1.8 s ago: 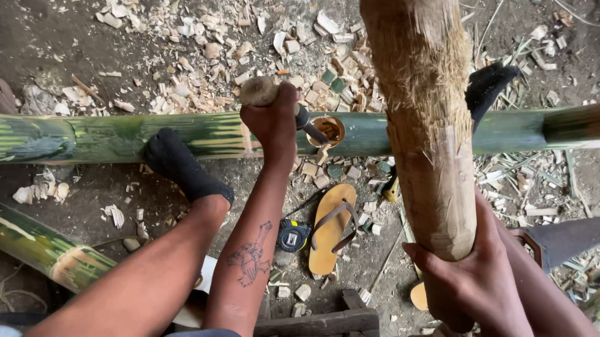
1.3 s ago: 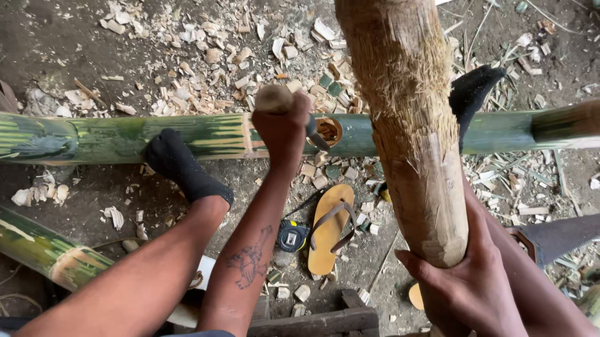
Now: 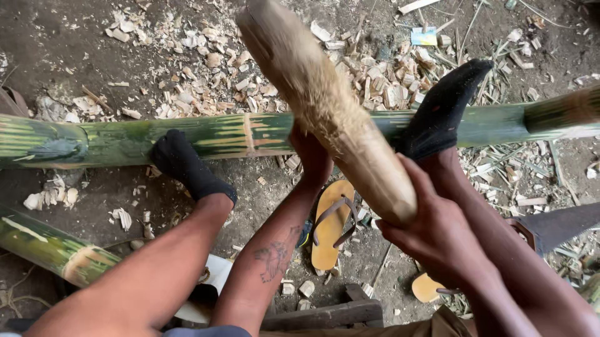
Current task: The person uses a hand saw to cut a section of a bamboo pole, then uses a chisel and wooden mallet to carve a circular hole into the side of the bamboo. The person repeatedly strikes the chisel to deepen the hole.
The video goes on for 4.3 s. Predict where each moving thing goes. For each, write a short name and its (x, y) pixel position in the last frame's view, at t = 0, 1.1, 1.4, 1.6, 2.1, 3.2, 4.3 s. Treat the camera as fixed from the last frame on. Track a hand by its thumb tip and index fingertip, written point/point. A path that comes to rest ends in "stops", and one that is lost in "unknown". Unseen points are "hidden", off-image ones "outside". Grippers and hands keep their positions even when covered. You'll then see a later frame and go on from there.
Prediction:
wooden club mallet: (352, 142) (367, 177) (366, 174) (366, 174) (388, 120) (398, 167) (481, 133)
wood-handled chisel: hidden (272, 110) (267, 116) (269, 115) (281, 116) (292, 101) (393, 137)
left hand: (324, 119)/(316, 111) (265, 79)/(269, 81) (255, 88)/(260, 90) (259, 85)/(264, 91) (297, 104)/(289, 97) (296, 86)/(268, 66) (425, 135)/(416, 125)
right hand: (382, 233)/(405, 158) (355, 244)/(388, 204) (355, 244)/(387, 203) (355, 244)/(387, 205) (397, 236)/(447, 167) (386, 248)/(423, 202) (445, 238)/(483, 196)

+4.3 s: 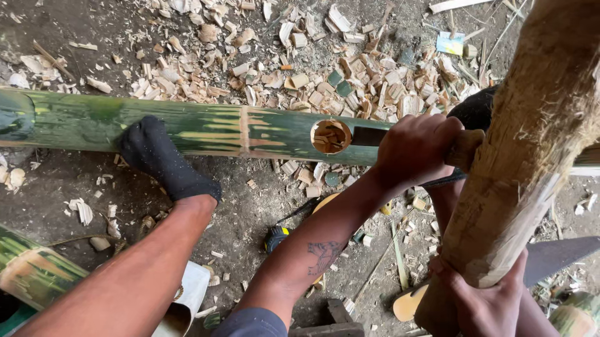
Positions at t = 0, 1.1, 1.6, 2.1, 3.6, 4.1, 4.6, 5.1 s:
wooden club mallet: (520, 159) (577, 314) outside (569, 194) (565, 177) (584, 265) (571, 252) (515, 132)
wood-handled chisel: (417, 143) (402, 130) (400, 122) (437, 149) (415, 136) (409, 128) (420, 139) (405, 131)
left hand: (455, 148)/(450, 135) (449, 121)/(432, 113) (447, 111)/(426, 102) (476, 162)/(474, 125) (454, 149)/(445, 126) (453, 129)/(438, 114) (464, 149)/(457, 130) (452, 141)/(441, 121)
right hand: (451, 269)/(504, 230) (427, 133)/(420, 126) (417, 134)/(506, 107) (474, 284)/(543, 254) (448, 212)/(496, 182) (421, 134)/(439, 119) (419, 126)/(430, 122) (405, 127)/(419, 116)

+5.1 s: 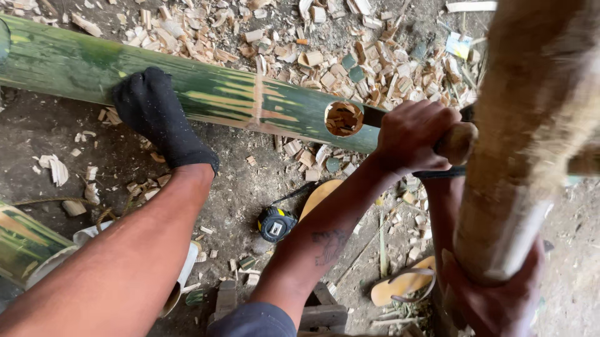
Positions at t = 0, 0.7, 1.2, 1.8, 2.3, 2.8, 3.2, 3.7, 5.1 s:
wooden club mallet: (520, 145) (510, 149) (531, 161) (580, 194) (556, 244) (557, 245) (567, 145) (580, 151) (408, 175)
wood-handled chisel: (417, 130) (412, 126) (404, 129) (418, 146) (427, 133) (424, 130) (419, 109) (417, 99) (337, 75)
left hand: (463, 146)/(458, 124) (463, 126)/(452, 116) (448, 120)/(436, 104) (469, 158)/(470, 134) (483, 146)/(471, 128) (473, 141)/(463, 123) (470, 106)/(456, 99) (469, 83)/(450, 81) (353, 49)/(349, 46)
right hand: (411, 127)/(426, 118) (427, 218)/(459, 193) (413, 183)/(450, 145) (469, 284)/(556, 254) (486, 301)/(564, 279) (475, 284)/(554, 263) (476, 240)/(563, 212) (480, 213)/(545, 184) (376, 244)/(420, 212)

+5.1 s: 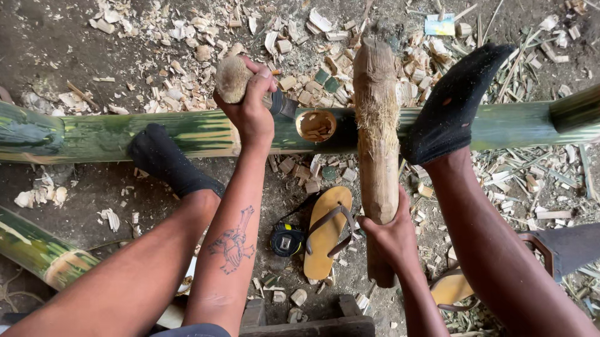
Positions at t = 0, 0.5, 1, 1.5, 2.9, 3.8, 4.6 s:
wooden club mallet: (378, 154) (379, 152) (301, 101) (285, 81) (386, 148) (399, 113) (299, 68)
wood-handled chisel: (258, 94) (262, 98) (275, 115) hidden (281, 118) (268, 90) (281, 90)
left hand: (261, 73)/(258, 71) (269, 81)/(266, 78) (296, 91)/(291, 91) (300, 81)/(299, 92) (281, 97)/(281, 99) (283, 73)/(282, 73) (310, 70)/(307, 69)
right hand: (364, 223)/(401, 185) (364, 222)/(402, 184) (379, 208)/(399, 120) (361, 189)/(364, 98) (375, 222)/(418, 179) (390, 217)/(448, 148) (354, 166)/(367, 65)

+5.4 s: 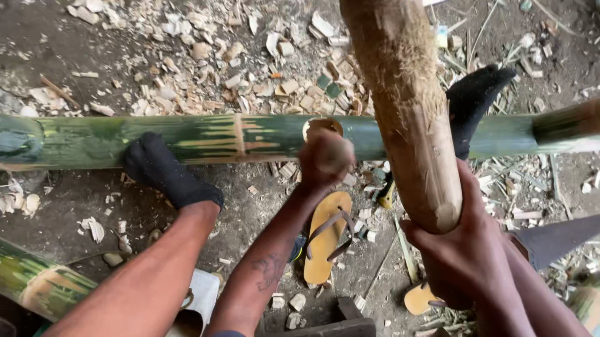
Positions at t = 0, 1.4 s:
wooden club mallet: (412, 126) (365, 120)
left hand: (355, 146)/(343, 133) (347, 105)/(343, 94)
right hand: (412, 228)/(457, 163) (386, 223)/(425, 148)

